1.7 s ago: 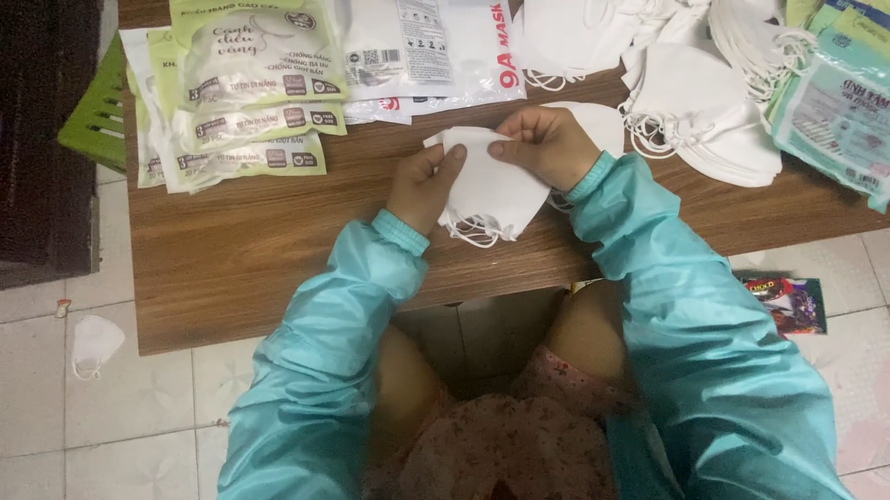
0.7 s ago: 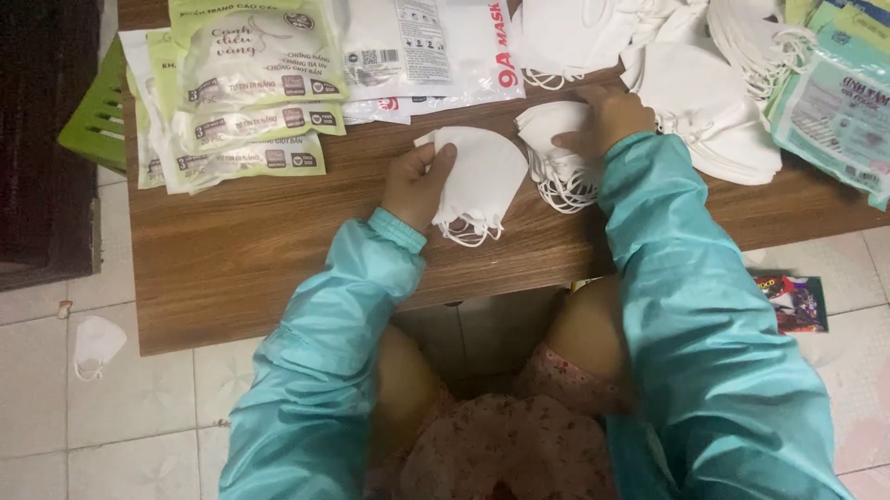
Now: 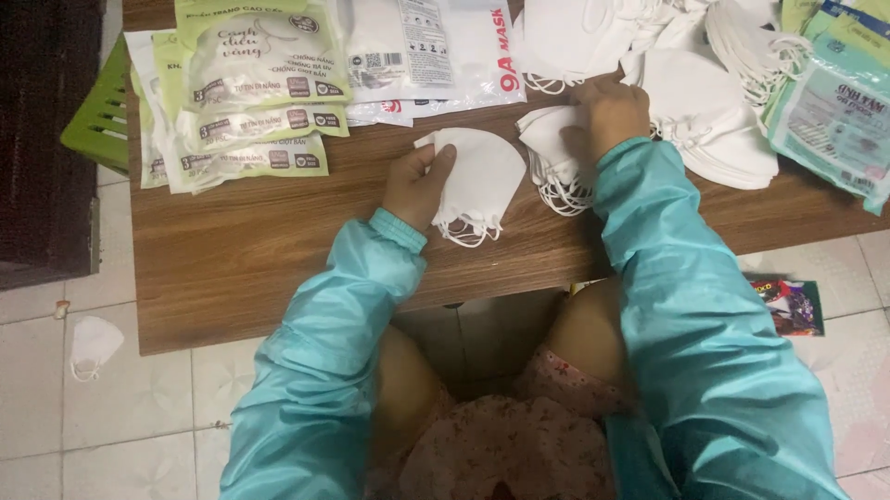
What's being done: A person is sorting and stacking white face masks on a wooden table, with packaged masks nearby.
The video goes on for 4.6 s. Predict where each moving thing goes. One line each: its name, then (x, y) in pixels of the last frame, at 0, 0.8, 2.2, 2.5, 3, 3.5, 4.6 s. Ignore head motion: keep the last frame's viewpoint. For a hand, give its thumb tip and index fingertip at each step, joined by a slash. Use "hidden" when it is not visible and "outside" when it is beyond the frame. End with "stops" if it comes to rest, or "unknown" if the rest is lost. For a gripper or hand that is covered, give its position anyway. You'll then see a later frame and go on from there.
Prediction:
stack of white masks: (477, 179) (459, 177) (479, 180) (479, 181) (478, 180) (473, 178) (478, 185)
white folded mask: (556, 139) hidden (483, 173) (487, 174) (484, 176) (474, 175) hidden
white folded mask: hidden hidden (556, 138) (556, 138) (556, 138) (558, 141) (488, 179)
right hand: (569, 132)/(574, 100) (537, 114)/(537, 110) (551, 151)/(565, 93) (549, 156)/(575, 90) (549, 158)/(573, 96) (562, 122)/(572, 106) (484, 154)/(489, 146)

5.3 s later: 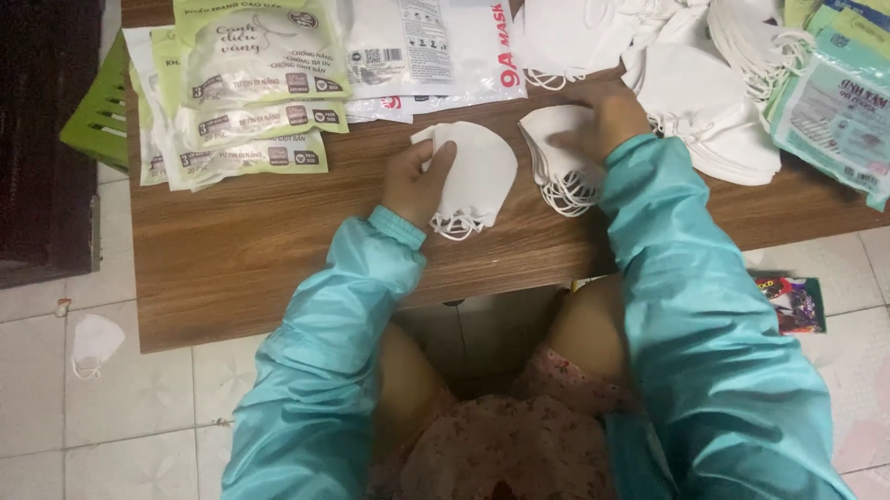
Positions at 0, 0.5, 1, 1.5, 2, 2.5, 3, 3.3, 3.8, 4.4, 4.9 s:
white folded mask: (556, 137) (556, 137) (565, 140) (567, 137) (549, 164) (508, 178) (481, 177) (481, 179) (459, 180) hidden hidden
white folded mask: hidden hidden hidden hidden (603, 129) (603, 129) (603, 129) (603, 129) (562, 134) (491, 172) hidden
left hand: (451, 145)/(464, 148) (456, 148)/(467, 151) (456, 148)/(465, 151) (444, 145)/(453, 147) (458, 144)/(457, 151) (466, 148)/(468, 155) (456, 148)/(467, 154) (456, 149)/(465, 152) (453, 144)/(456, 148) (483, 141)/(473, 151) (443, 146)/(430, 137)
right hand: (552, 142)/(564, 93) (555, 156)/(576, 99) (571, 145)/(583, 116) (575, 108)/(577, 93) (507, 142)/(508, 126) (486, 143)/(483, 128) (552, 158)/(561, 105) (549, 160)/(572, 112) (556, 144)/(573, 108) (472, 159)/(479, 129) (483, 202)/(470, 134)

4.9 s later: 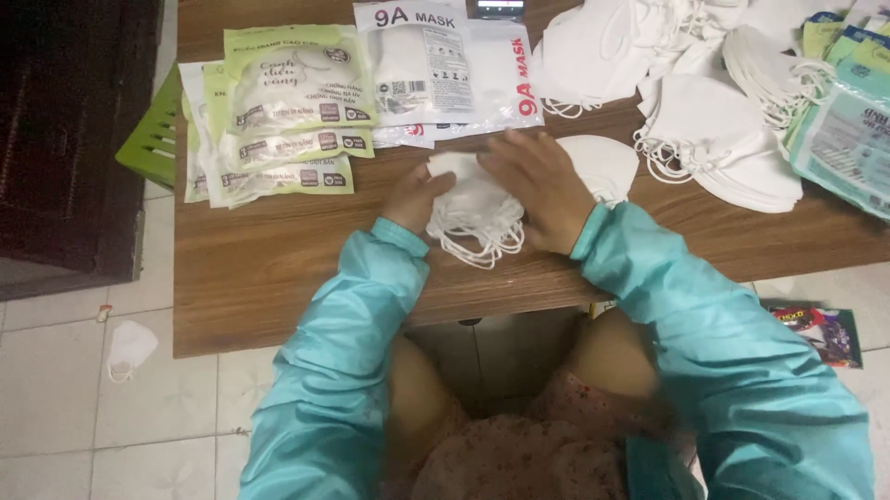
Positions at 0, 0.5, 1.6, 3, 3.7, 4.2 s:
stack of white masks: (473, 204) (481, 197) (484, 185) (466, 192) (455, 195) (457, 195)
left hand: (458, 171)/(446, 163) (435, 146)/(442, 170) (449, 140)/(456, 147) (436, 137)/(460, 163) (428, 127)/(460, 151) (424, 132)/(450, 156)
right hand: (495, 225)/(483, 160) (487, 206)/(489, 183) (505, 201)/(497, 164) (506, 175)/(495, 122) (479, 183)/(478, 175) (483, 176)/(474, 173)

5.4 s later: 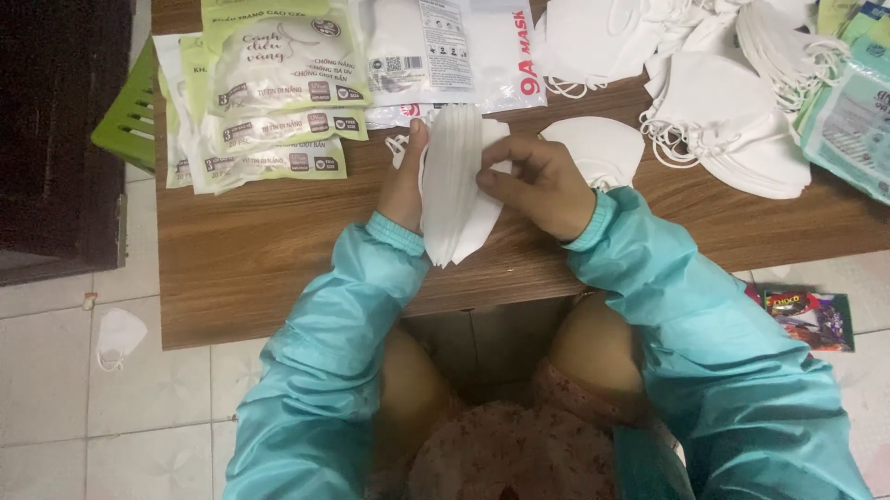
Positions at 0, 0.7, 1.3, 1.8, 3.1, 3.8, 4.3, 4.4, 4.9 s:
left hand: (424, 116)/(454, 140) (415, 120)/(440, 144) (427, 112)/(454, 137) (418, 124)/(439, 148) (423, 125)/(444, 148) (423, 129)/(439, 149) (426, 123)/(444, 142) (427, 127)/(442, 146) (431, 125)/(450, 147)
right hand: (485, 179)/(480, 169) (491, 165)/(474, 158) (490, 161)/(474, 142) (494, 159)/(475, 144) (495, 156)/(483, 139) (483, 175)/(482, 119) (492, 159)/(475, 141) (493, 161)/(484, 113) (500, 151)/(487, 118)

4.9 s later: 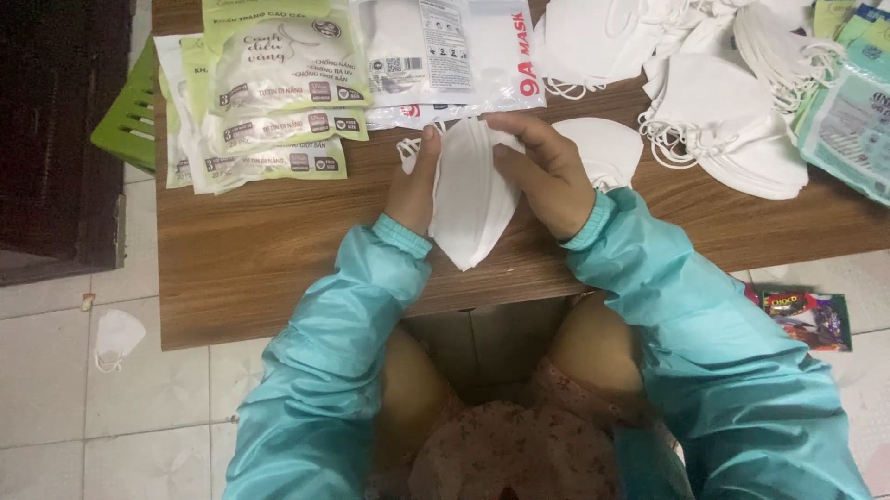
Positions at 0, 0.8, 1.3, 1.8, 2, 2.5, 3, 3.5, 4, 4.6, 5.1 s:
stack of white masks: (471, 192) (470, 194) (466, 204) (485, 188) (479, 179) (466, 166) (469, 169) (425, 119) (378, 94) (470, 136) (533, 110)
teal plastic mask bag: (852, 126) (852, 126) (852, 126) (852, 126) (852, 126) outside outside (763, 54) (474, 201) (477, 225) (469, 200)
left hand: (432, 125)/(450, 147) (436, 128)/(452, 151) (467, 175)/(451, 156) (476, 229)/(483, 144) (462, 219)/(467, 136) (466, 184)/(440, 114) (470, 186)/(441, 121) (434, 142)/(387, 102) (382, 147)/(320, 130) (481, 161)/(448, 132) (510, 186)/(527, 173)
right hand: (500, 150)/(487, 118) (492, 151)/(483, 121) (482, 208)/(471, 152) (493, 201)/(487, 177) (510, 178)/(500, 160) (828, 148)/(826, 134) (860, 196)/(875, 184) (703, 100)/(693, 93) (461, 204)/(454, 189) (475, 165)/(465, 133) (543, 116)/(539, 104)

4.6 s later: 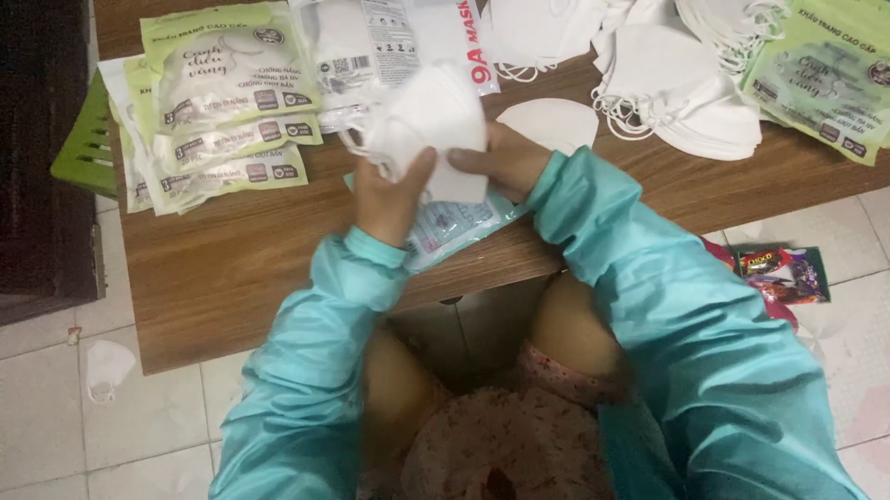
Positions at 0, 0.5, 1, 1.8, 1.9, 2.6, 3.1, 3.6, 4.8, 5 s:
stack of white masks: (424, 132) (486, 99) (464, 133) (467, 154) (465, 169) (429, 175) (452, 156) (426, 141) (373, 66) (421, 101)
teal plastic mask bag: (442, 219) (436, 196) (418, 213) (395, 180) (393, 169) (429, 179) (463, 163) (426, 134) (359, 64) (406, 100)
left hand: (439, 155)/(403, 130) (473, 177)/(491, 163) (478, 182)/(475, 186) (414, 163)/(393, 121) (416, 160)/(392, 120) (485, 197)/(486, 143) (485, 147)/(480, 158) (402, 139)/(391, 139) (394, 150)/(401, 143) (406, 157)/(404, 109)
right hand: (432, 160)/(421, 129) (495, 104)/(493, 92) (454, 134)/(455, 122) (464, 165)/(467, 136) (473, 176)/(471, 143) (451, 205)/(471, 174) (459, 167)/(459, 173) (482, 107)/(471, 125) (524, 157)/(534, 99) (524, 156)/(537, 105)

